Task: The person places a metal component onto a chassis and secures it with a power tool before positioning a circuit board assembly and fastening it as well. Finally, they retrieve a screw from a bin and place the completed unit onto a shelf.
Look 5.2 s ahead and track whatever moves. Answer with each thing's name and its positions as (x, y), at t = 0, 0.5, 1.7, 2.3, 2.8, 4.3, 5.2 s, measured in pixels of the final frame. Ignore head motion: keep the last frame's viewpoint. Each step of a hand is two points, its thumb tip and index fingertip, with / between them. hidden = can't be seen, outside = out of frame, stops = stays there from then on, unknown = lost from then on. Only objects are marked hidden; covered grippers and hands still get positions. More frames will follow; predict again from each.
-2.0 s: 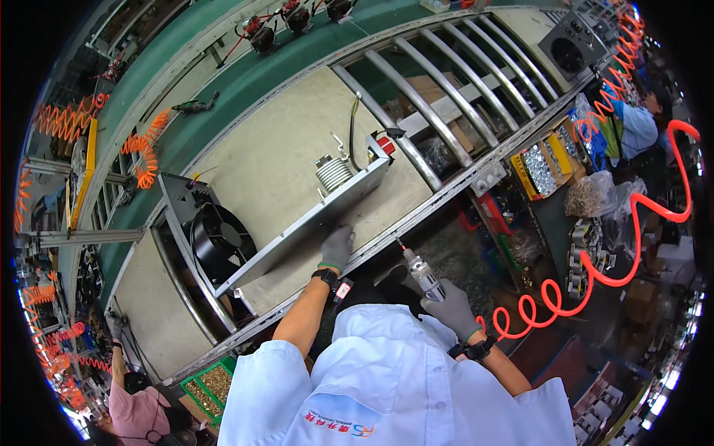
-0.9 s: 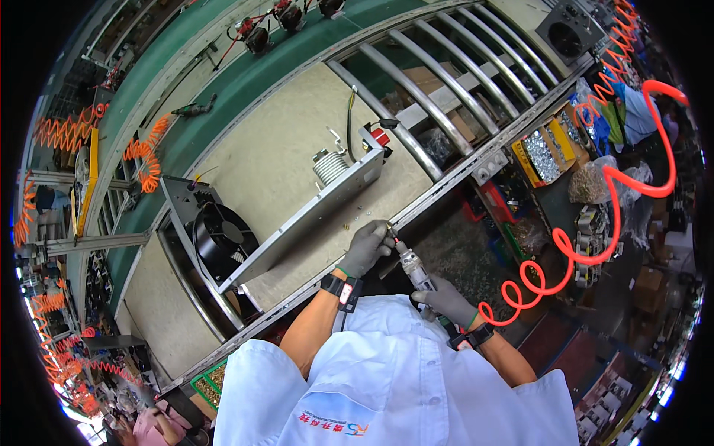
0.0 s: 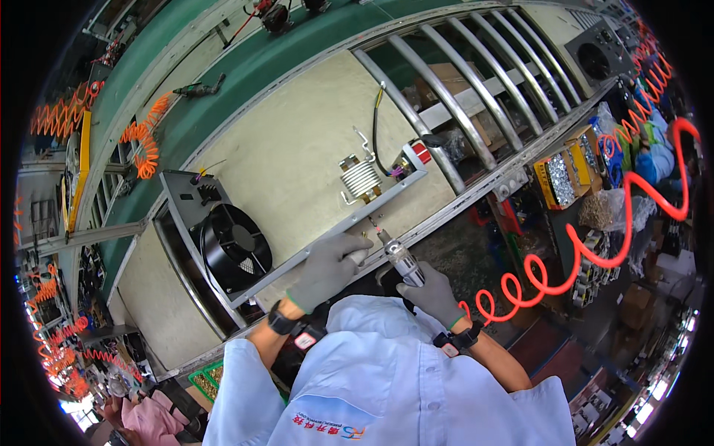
silver pneumatic screwdriver: (403, 262) (402, 267) (397, 264) (393, 253) (394, 248) (396, 250) (466, 289)
left hand: (362, 251)/(367, 244) (358, 208)/(360, 205) (357, 218)/(367, 208) (365, 215)/(357, 204) (363, 208)/(348, 200) (371, 211)/(353, 200) (368, 226)/(362, 224)
right hand: (401, 289)/(411, 272) (396, 291)/(407, 279) (393, 285)/(406, 279) (394, 274)/(396, 274) (392, 274)/(391, 266) (394, 277)/(402, 263) (460, 314)/(466, 305)

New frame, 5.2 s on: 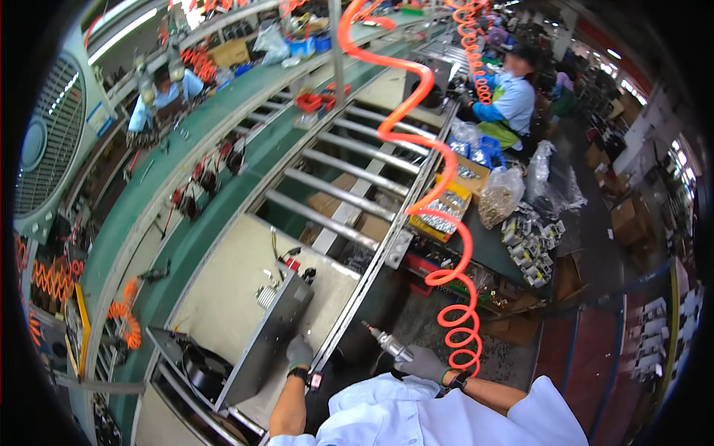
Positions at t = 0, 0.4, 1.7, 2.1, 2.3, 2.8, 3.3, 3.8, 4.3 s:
silver pneumatic screwdriver: (393, 346) (378, 349) (374, 346) (367, 341) stops
left hand: (307, 341)/(304, 341) (329, 328)/(334, 331) (310, 330)/(304, 325) (311, 330)/(303, 328) (309, 328)/(305, 327) (307, 320)/(307, 316) (269, 296)/(269, 292) (259, 292)/(259, 291) (262, 295)/(262, 293)
right hand: (398, 367)/(405, 358) (387, 370)/(393, 359) (379, 365)/(387, 356) (373, 362)/(381, 353) (372, 362)/(380, 353) (372, 359)/(381, 351) (369, 363)/(375, 351) stops

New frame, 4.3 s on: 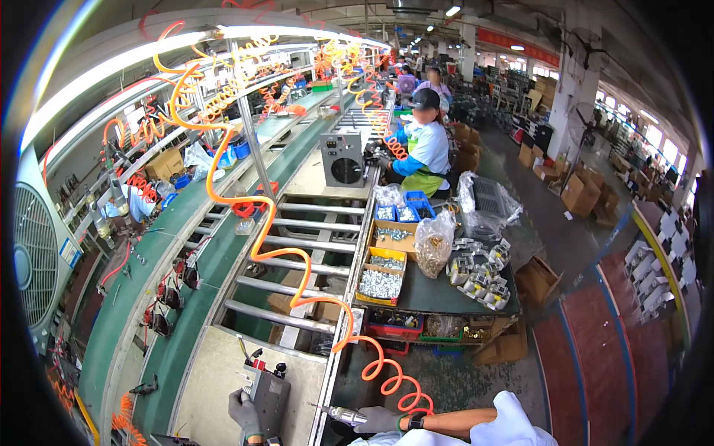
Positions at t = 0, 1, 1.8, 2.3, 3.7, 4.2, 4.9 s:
silver pneumatic screwdriver: (346, 415) (346, 414) (346, 416) (346, 417) (317, 409) stops
left hand: (242, 394)/(242, 392) (241, 393)/(240, 393) (241, 393)/(241, 393) (241, 394)/(241, 393) (244, 393)/(245, 393) (262, 390)/(261, 390) (278, 387)/(274, 389)
right hand: (357, 430)/(360, 422) (356, 429)/(358, 421) (356, 430)/(358, 423) (355, 430)/(357, 422) (329, 424)/(335, 414) (319, 421)/(326, 413) (320, 420)/(322, 409)

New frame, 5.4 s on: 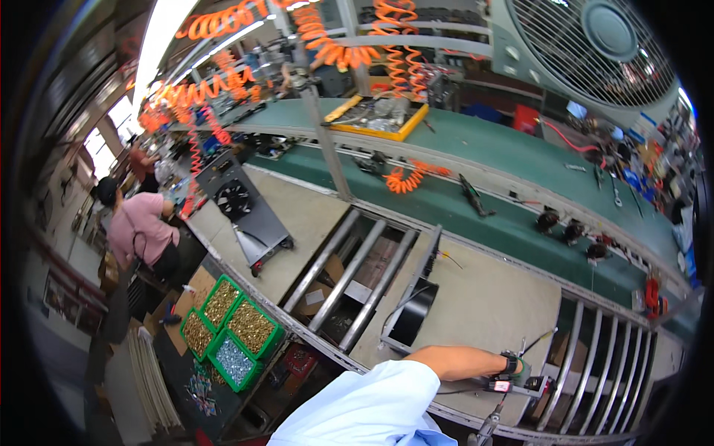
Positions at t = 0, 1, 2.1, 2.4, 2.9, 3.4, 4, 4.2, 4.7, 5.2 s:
silver pneumatic screwdriver: (489, 426) (486, 429) outside outside outside outside (481, 426) (479, 421) (471, 417) (468, 420)
left hand: (516, 387)/(515, 380) (529, 382)/(525, 370) (472, 409)/(474, 407) (482, 426)/(480, 428) (469, 439)/(463, 440) (472, 396)/(474, 391) (475, 402)/(479, 399) (499, 357)/(500, 356) (473, 377)/(468, 378) (477, 387)/(473, 386)
right hand: (472, 437)/(486, 428) (474, 433)/(477, 430) outside outside outside outside (456, 434)/(461, 438) (454, 432)/(460, 436) (448, 427)/(453, 430) (446, 431)/(454, 431)

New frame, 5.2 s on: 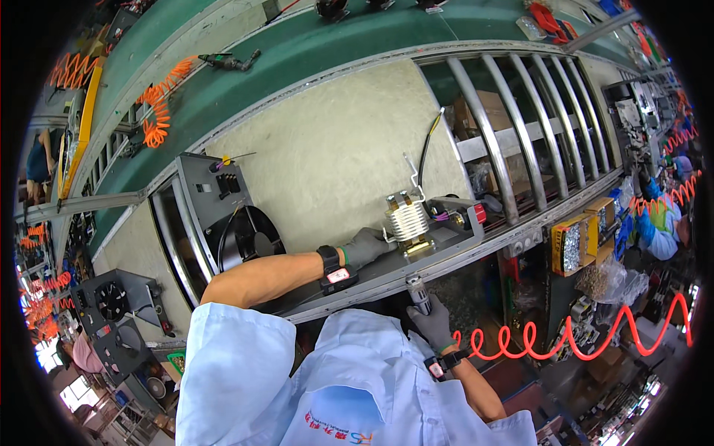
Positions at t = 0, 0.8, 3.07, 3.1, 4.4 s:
silver pneumatic screwdriver: (418, 293) (415, 291) (537, 264) (537, 264) hidden
left hand: (398, 246)/(395, 244) (399, 244)/(396, 242) (378, 271)/(346, 248) (379, 271)/(347, 248) (417, 382)/(399, 380)
right hand: (411, 310)/(420, 300) (408, 306)/(418, 302) (393, 397)/(388, 395) (392, 399)/(387, 397) outside

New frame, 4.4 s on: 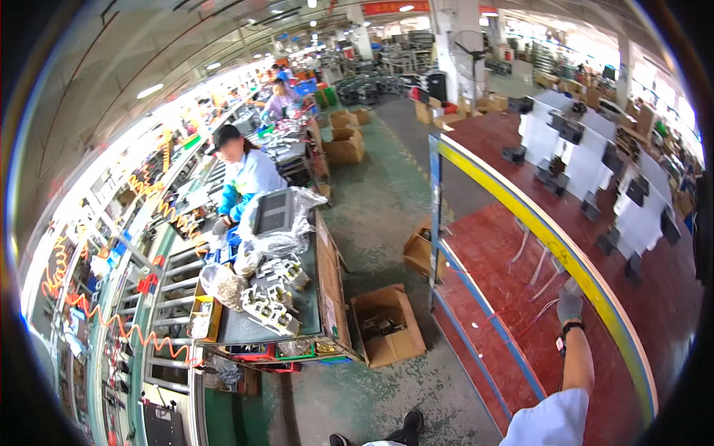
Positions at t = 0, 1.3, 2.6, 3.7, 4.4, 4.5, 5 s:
grey metal chassis with black fan: (163, 427) (163, 427) (163, 427) (163, 427) (163, 427) outside outside
finned aluminium heat sink assembly: (572, 290) (573, 372) (111, 425) outside outside stops
left hand: outside outside (125, 444)/(132, 436) outside outside outside outside
right hand: (563, 294)/(563, 287) (576, 374)/(584, 366) (97, 415)/(97, 410) outside outside stops

